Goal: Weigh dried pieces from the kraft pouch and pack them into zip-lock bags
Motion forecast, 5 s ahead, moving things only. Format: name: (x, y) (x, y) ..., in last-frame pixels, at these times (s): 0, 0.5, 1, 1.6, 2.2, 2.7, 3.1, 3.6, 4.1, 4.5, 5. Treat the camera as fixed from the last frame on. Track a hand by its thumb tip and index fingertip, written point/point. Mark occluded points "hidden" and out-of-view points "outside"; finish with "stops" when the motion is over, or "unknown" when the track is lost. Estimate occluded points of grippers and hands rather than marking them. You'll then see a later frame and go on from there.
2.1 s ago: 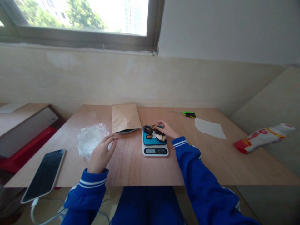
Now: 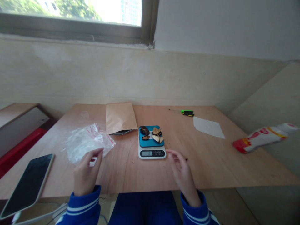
clear zip-lock bag with red seal: (101, 142) (136, 146) (121, 154) (129, 152) (138, 172) (141, 161) (137, 141) (130, 132) (128, 135) (126, 137) (125, 137)
left hand: (102, 154)/(102, 151) (129, 167)/(136, 162) (127, 167)/(125, 163) (111, 164)/(111, 168) (132, 175)/(138, 164) (126, 186)/(131, 187) (124, 153)/(131, 150) (130, 140)/(135, 138) (128, 143)/(132, 141) (125, 144)/(130, 142) (124, 145)/(129, 143)
right hand: (170, 155)/(166, 152) (146, 149)/(143, 152) (131, 159)/(135, 165) (148, 151)/(149, 157) (141, 153)/(144, 165) (147, 143)/(148, 157) (151, 128)/(151, 141) (155, 139)/(153, 130) (156, 133)/(154, 129) (155, 139)/(152, 135) (154, 141)/(153, 132)

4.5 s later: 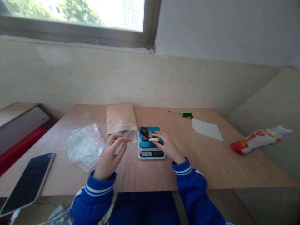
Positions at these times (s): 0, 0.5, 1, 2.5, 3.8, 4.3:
clear zip-lock bag with red seal: (127, 136) (126, 137) (124, 138) (119, 141) (123, 145) (131, 138)
pale cream dried piece: (154, 139) (156, 143) (159, 139) (159, 139) (159, 139) (159, 127)
left hand: (126, 143)/(130, 141) (125, 144)/(129, 142) (124, 145)/(129, 143) (117, 147)/(121, 144) (121, 155)/(126, 150) (131, 148)/(138, 144)
right hand: (154, 140)/(151, 135) (153, 142)/(153, 133) (154, 152)/(155, 143) (166, 142)/(167, 137) (163, 145)/(163, 138) (157, 132)/(158, 127)

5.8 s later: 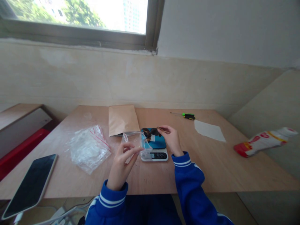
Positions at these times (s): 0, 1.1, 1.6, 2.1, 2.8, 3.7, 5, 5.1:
clear zip-lock bag with red seal: (136, 143) (134, 145) (134, 145) (133, 146) (133, 146) (132, 148) (139, 153) (141, 154)
tan dried piece: (158, 130) (132, 144) (132, 145) (131, 145) (132, 145) hidden hidden hidden
dark round dried piece: (146, 132) (146, 133) (149, 132) (147, 133) (149, 131) (129, 145) hidden hidden
left hand: (136, 152)/(143, 148) (132, 155)/(139, 149) (133, 156)/(138, 149) (133, 155)/(139, 149) (133, 155)/(139, 149) (132, 155)/(138, 150) (139, 164)/(146, 159) (141, 166)/(148, 159)
right hand: (157, 128)/(158, 127) (146, 141)/(142, 131) (150, 138)/(148, 136) (152, 135)/(149, 135) (149, 134)/(146, 129) (164, 146)/(163, 141) (151, 163)/(153, 142) (150, 162)/(149, 146)

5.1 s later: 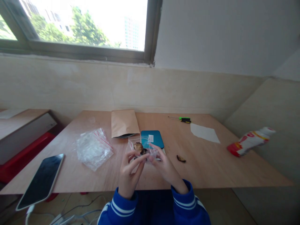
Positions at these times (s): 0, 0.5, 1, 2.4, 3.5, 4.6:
clear zip-lock bag with red seal: (142, 150) (148, 145) (143, 160) (143, 162) (140, 161) (140, 164)
left hand: (142, 160)/(148, 153) (131, 144)/(132, 138) (130, 153)/(129, 155) (128, 153)/(127, 156) (124, 152)/(123, 157) (127, 153)/(127, 155)
right hand: (149, 157)/(149, 144) (161, 144)/(156, 142) (156, 155)/(152, 153) (159, 154)/(155, 154) (160, 153)/(158, 156) (155, 156)/(153, 155)

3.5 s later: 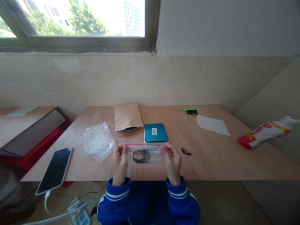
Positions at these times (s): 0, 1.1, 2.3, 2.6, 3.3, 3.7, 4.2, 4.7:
clear zip-lock bag with red seal: (143, 154) (143, 156) (150, 156) (152, 156) (148, 156) (144, 157) (147, 155) (143, 157)
left hand: (126, 145)/(126, 150) (129, 146)/(130, 148) (139, 151)/(142, 152) (145, 152)/(145, 150) (143, 149)/(143, 148) (135, 147)/(133, 147) (140, 148)/(140, 147) (134, 149)/(134, 150)
right hand: (163, 145)/(161, 149) (157, 149)/(156, 148) (154, 149)/(153, 152) (157, 149)/(155, 153) (149, 145)/(145, 149) (149, 146)/(145, 149) (150, 148)/(149, 146) (151, 150)/(148, 151)

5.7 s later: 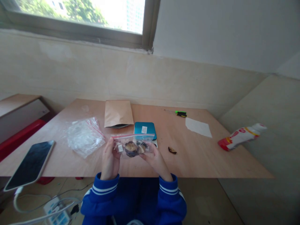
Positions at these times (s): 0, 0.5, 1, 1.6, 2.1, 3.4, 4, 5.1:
dark curved dried piece: (172, 151) (172, 151) (172, 151) (164, 136) (150, 131) (150, 131) (150, 131) hidden
clear zip-lock bag with red seal: (134, 146) (173, 132) (170, 129) stops
left hand: (113, 138)/(117, 138) (120, 142)/(126, 139) (116, 143)/(121, 142) (115, 142)/(118, 142) (110, 141)/(112, 138) (116, 117)/(118, 114) stops
right hand: (140, 154)/(143, 141) (175, 133)/(175, 134) (176, 133)/(179, 133) (162, 137)/(161, 133) (154, 138)/(154, 132) (123, 122)/(120, 119) (123, 122)/(120, 119) (130, 123)/(124, 121)

